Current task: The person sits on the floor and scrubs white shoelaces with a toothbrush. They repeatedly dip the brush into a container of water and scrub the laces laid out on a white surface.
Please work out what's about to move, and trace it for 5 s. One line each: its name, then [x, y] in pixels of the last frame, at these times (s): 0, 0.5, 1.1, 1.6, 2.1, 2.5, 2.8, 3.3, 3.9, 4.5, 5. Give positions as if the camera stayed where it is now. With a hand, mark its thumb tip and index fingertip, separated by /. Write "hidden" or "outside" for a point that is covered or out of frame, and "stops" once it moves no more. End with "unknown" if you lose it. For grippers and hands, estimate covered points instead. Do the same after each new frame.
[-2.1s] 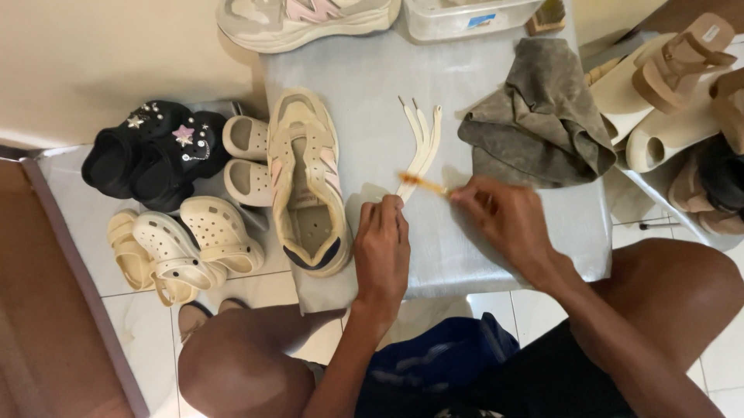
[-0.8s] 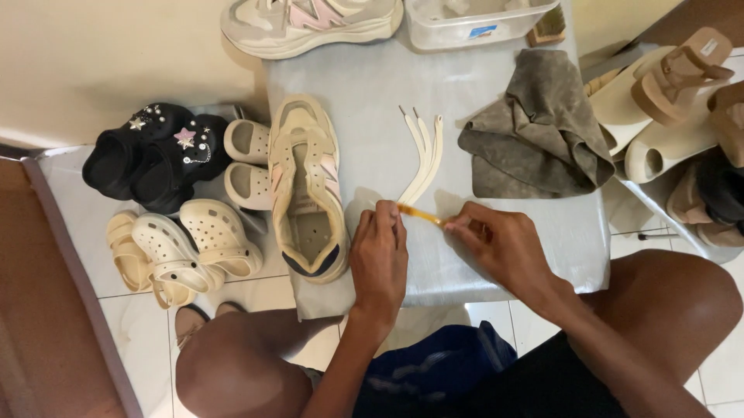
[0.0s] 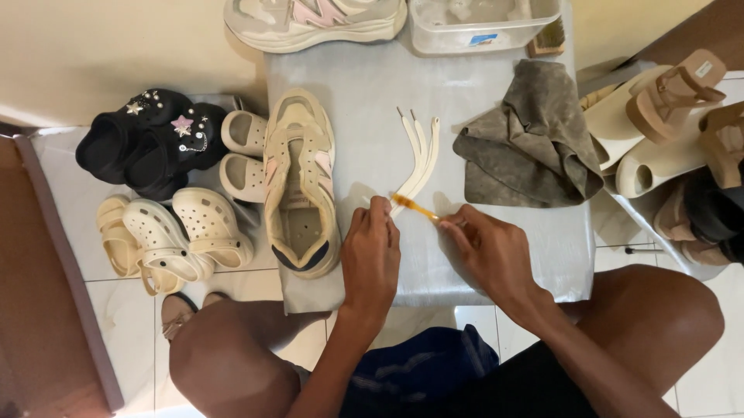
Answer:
orange toothbrush: [423, 211] [434, 203] [427, 212] [439, 200] [423, 201] [427, 207] [429, 203] [452, 148] [490, 44] outside [508, 8]
left hand: [386, 220]/[389, 214] [383, 214]/[388, 216] [386, 216]/[387, 221] [386, 223]/[387, 227] [389, 225]/[391, 229] [390, 225]/[391, 228] [390, 228]/[389, 228] [391, 230]/[391, 229] [388, 233]/[393, 218] [384, 247]/[391, 223] [389, 249]/[393, 217]
right hand: [443, 225]/[449, 230] [452, 216]/[457, 223] [446, 226]/[447, 230] [459, 214]/[459, 218] [446, 211]/[444, 216] [448, 213]/[449, 213] [450, 213]/[448, 213] [466, 163]/[480, 169] [518, 87]/[519, 53] outside [532, 27]/[527, 7]

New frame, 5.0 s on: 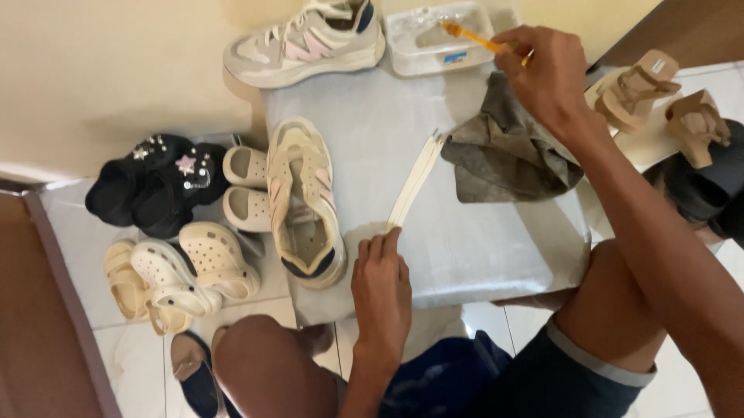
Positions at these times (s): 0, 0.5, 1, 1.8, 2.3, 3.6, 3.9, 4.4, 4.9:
orange toothbrush: [481, 41] [468, 86] [427, 246] [422, 234] [416, 237] [437, 215] [440, 212] [414, 246] [431, 217]
left hand: [394, 263]/[396, 232] [395, 254]/[393, 239] [398, 249]/[393, 244] [394, 249]/[390, 243] stops
right hand: [503, 55]/[498, 39] [495, 114]/[490, 111] [454, 257]/[452, 256] [448, 246]/[443, 244] [440, 247]/[437, 247] [455, 225]/[456, 231] [458, 221]/[456, 226] [432, 256]/[430, 259] [445, 228]/[450, 230]

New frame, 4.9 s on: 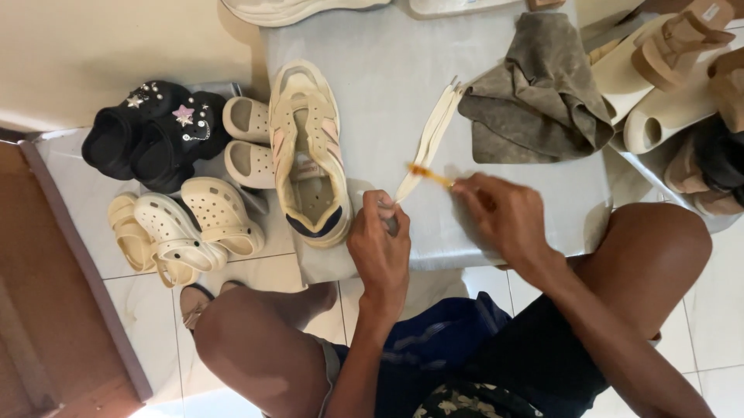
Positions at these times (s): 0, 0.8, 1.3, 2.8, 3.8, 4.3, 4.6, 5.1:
orange toothbrush: [439, 179] [444, 176] [424, 209] [420, 212] [453, 165] [424, 203] [445, 170] [421, 184]
left hand: [397, 209]/[389, 204] [394, 211]/[386, 206] [396, 214]/[388, 208] [395, 212]/[389, 210] [395, 210]/[389, 211] [396, 206]/[395, 208] [394, 206]/[394, 209] [393, 192]/[392, 197]
right hand: [454, 191]/[459, 193] [462, 183]/[464, 189] [443, 214]/[442, 217] [436, 221]/[433, 219] [468, 176]/[470, 180] [443, 212]/[444, 213] [466, 183]/[462, 185] [440, 193]/[439, 194]

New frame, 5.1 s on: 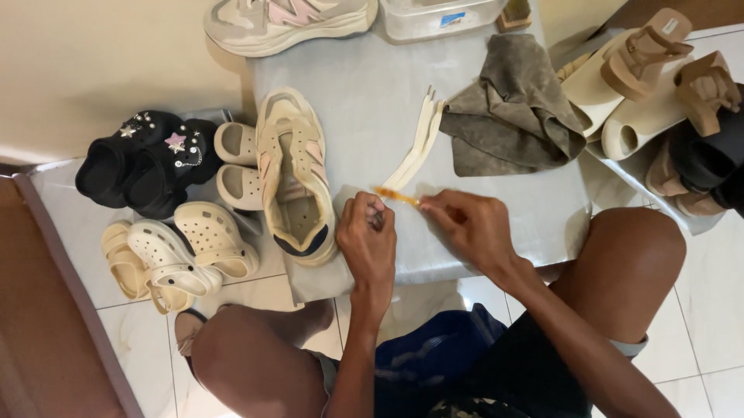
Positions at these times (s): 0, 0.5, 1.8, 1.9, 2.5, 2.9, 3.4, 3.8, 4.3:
orange toothbrush: [407, 200] [427, 181] [433, 168] [411, 193] [428, 175] [433, 170] [409, 198] [406, 213] [423, 179]
left hand: [381, 209]/[380, 214] [383, 205]/[383, 208] [380, 194]/[379, 196] [382, 196]/[381, 198] [381, 213]/[380, 217] [384, 219]/[385, 224] [383, 220]/[384, 226] [384, 216]/[383, 223] [377, 211]/[376, 218]
right hand: [425, 207]/[425, 209] [438, 189]/[446, 198] [447, 181]/[450, 182] [421, 199]/[423, 206] [439, 187]/[443, 187] [444, 178]/[447, 182] [427, 205]/[428, 205] [418, 219]/[421, 223] [437, 187]/[441, 193]

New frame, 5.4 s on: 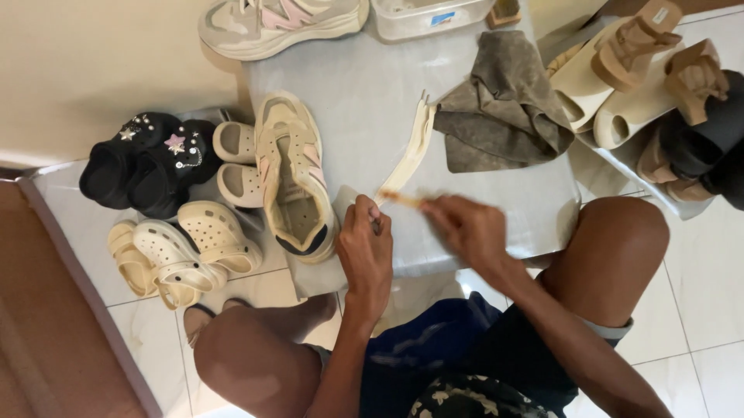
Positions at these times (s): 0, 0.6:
orange toothbrush: [410, 201] [446, 170]
right hand: [423, 208]/[429, 214] [456, 178]/[464, 184]

